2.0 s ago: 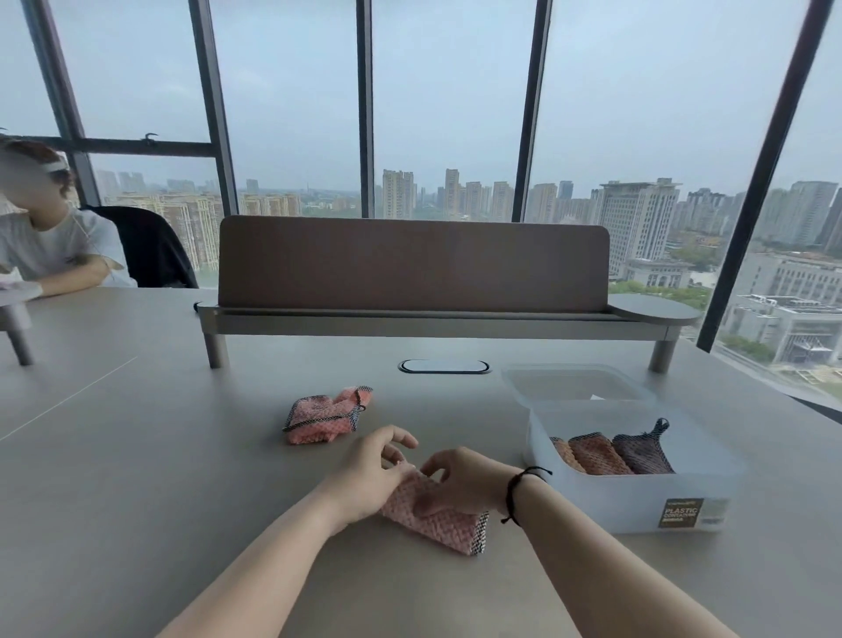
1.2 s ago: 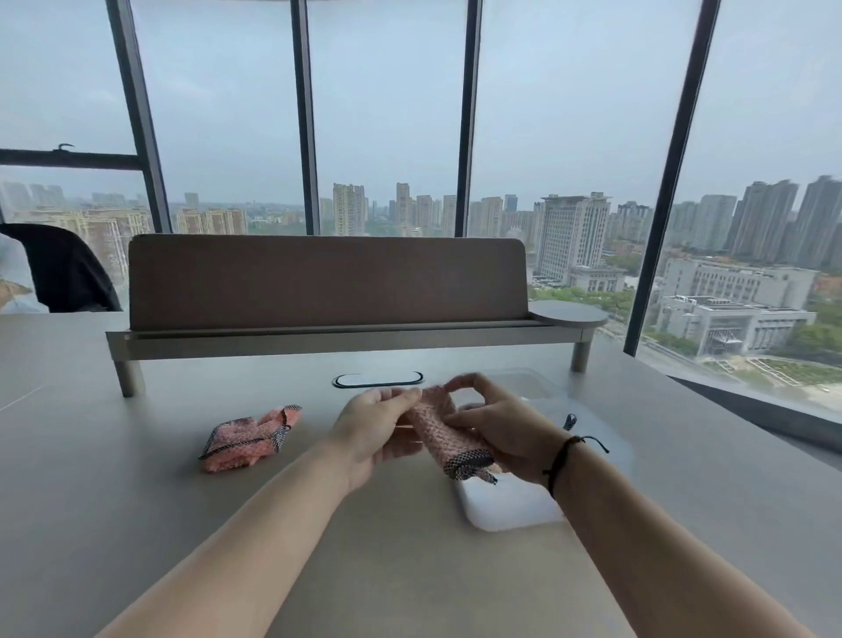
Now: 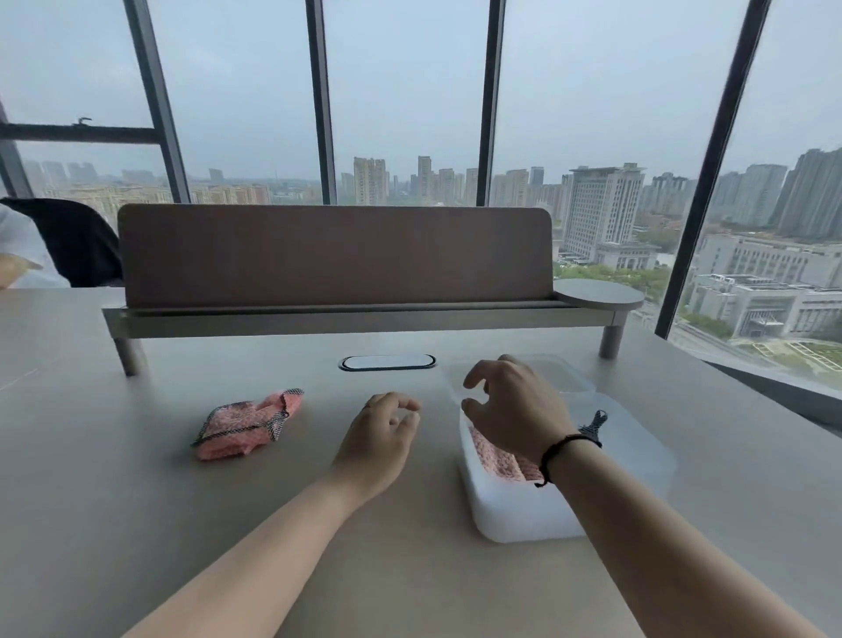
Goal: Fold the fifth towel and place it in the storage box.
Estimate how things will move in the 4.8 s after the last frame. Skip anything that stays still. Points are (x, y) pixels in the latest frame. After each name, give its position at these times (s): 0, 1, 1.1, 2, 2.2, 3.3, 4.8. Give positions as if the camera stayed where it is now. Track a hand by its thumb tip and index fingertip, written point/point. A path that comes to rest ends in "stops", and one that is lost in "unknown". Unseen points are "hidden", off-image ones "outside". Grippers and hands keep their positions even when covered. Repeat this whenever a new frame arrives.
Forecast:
pink towel with dark trim: (245, 426) (280, 450) (282, 452) (256, 492) (247, 520) (259, 491) (317, 520)
left hand: (412, 413)/(421, 409) (256, 478)/(255, 454) (256, 483)/(252, 460) (253, 394)/(256, 385) (249, 405)/(260, 387) (179, 385)/(168, 383) (223, 499)/(217, 482)
right hand: (465, 400)/(463, 382) (297, 465)/(289, 451) (307, 461)/(307, 452) (270, 463)/(296, 392) (229, 483)/(222, 441) (311, 455)/(330, 441) (379, 475)/(390, 486)

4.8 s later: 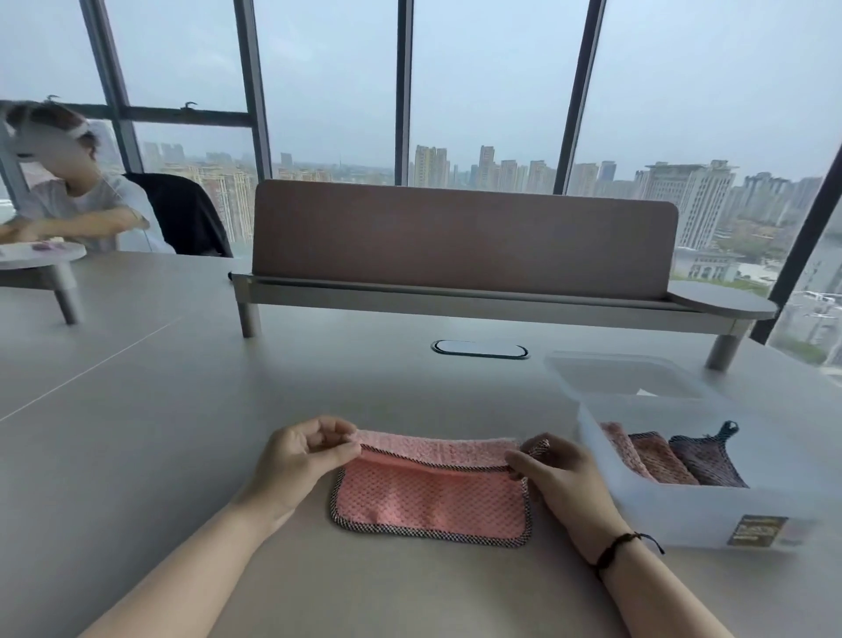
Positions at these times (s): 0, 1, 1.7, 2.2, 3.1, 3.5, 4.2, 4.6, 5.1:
pink towel with dark trim: (432, 489) (433, 492) (472, 482) (430, 488) (442, 485) (449, 477) (451, 468) (453, 487) (441, 469)
left hand: (361, 456)/(355, 440) (372, 507)/(365, 496) (417, 506)/(425, 446) (426, 488)/(403, 432) (404, 520)/(413, 525) (403, 524)/(425, 513) (424, 514)/(429, 485) (447, 474)/(440, 490) (423, 423)/(409, 445)
right hand: (504, 456)/(516, 468) (513, 505)/(521, 496) (373, 462)/(398, 429) (444, 479)/(474, 438) (467, 473)/(474, 443) (479, 461)/(475, 442) (473, 514)/(500, 526) (477, 477)/(513, 504) (459, 427)/(471, 441)

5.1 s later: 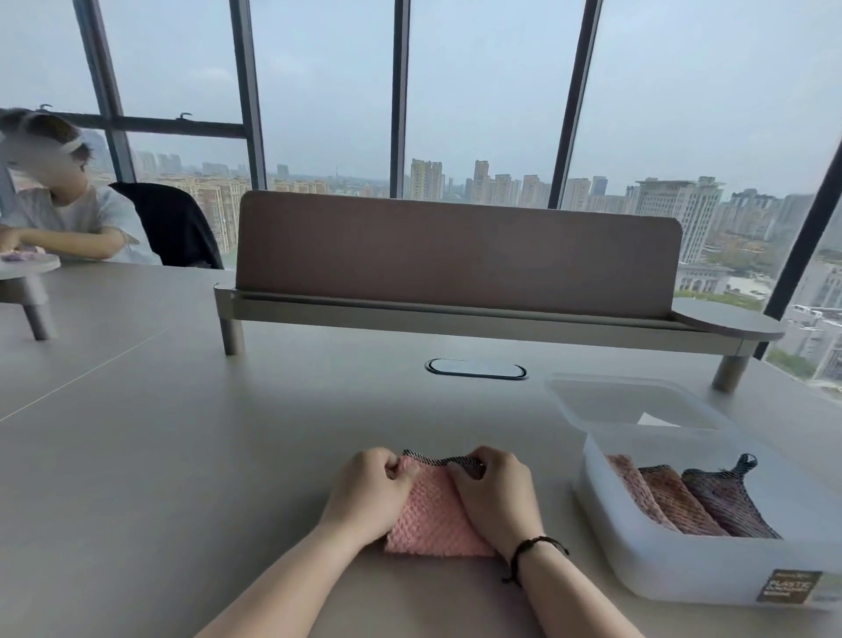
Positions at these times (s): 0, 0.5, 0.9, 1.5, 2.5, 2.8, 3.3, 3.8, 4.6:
pink towel with dark trim: (434, 508) (428, 513) (433, 493) (434, 512) (443, 489) (439, 488) (450, 493) (474, 474) hidden
left hand: (415, 456)/(400, 481) (409, 472)/(396, 461) (420, 496)/(420, 462) (437, 549)/(445, 505) (410, 475)/(402, 482) (405, 460)/(397, 477) (432, 489)/(447, 472) (444, 516)/(461, 462) (451, 517)/(442, 458)
right hand: (454, 460)/(467, 475) (440, 462)/(462, 464) (414, 528)/(412, 477) (431, 557)/(447, 474) (473, 476)/(510, 504) (468, 457)/(493, 490) (467, 459)/(491, 463) (414, 501)/(407, 462) (432, 484)/(437, 450)

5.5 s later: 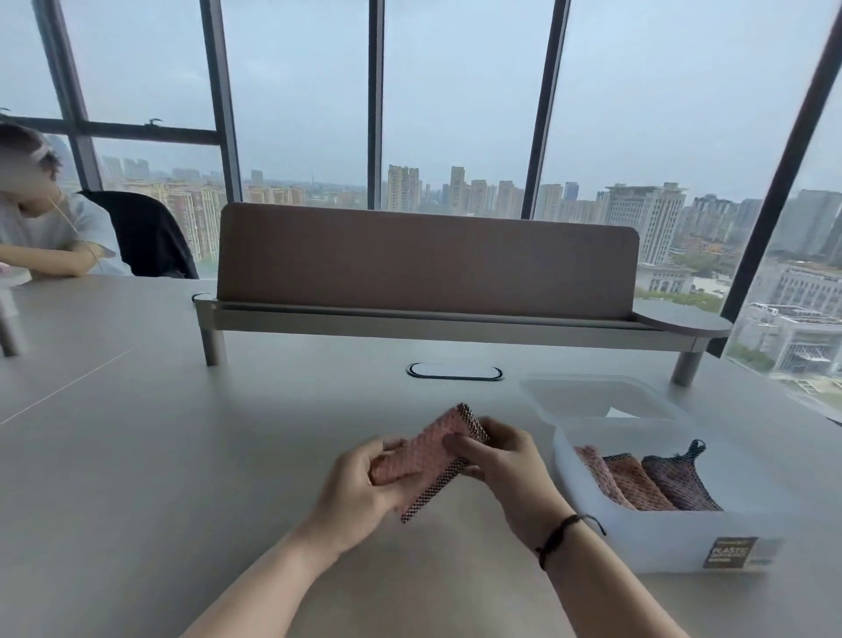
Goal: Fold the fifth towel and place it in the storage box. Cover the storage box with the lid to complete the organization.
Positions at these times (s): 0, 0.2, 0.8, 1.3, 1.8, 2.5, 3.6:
pink towel with dark trim: (430, 462) (457, 438) (694, 470) (672, 472) (636, 475) (636, 475) hidden
translucent plastic storage box with hinged lid: (671, 512) (671, 512) (681, 521) (666, 520) (660, 519) (467, 543) (431, 512)
left hand: (434, 483)/(422, 455) (473, 460)/(453, 415) (604, 450)/(620, 429) (576, 442)/(592, 434) (569, 437)/(582, 427) (397, 412)/(382, 419) (346, 458)/(335, 420)
right hand: (445, 447)/(448, 445) (460, 400)/(471, 388) (708, 460)/(680, 447) (701, 450)/(649, 441) (660, 457)/(646, 435) (525, 475)/(525, 443) (501, 447)/(509, 412)

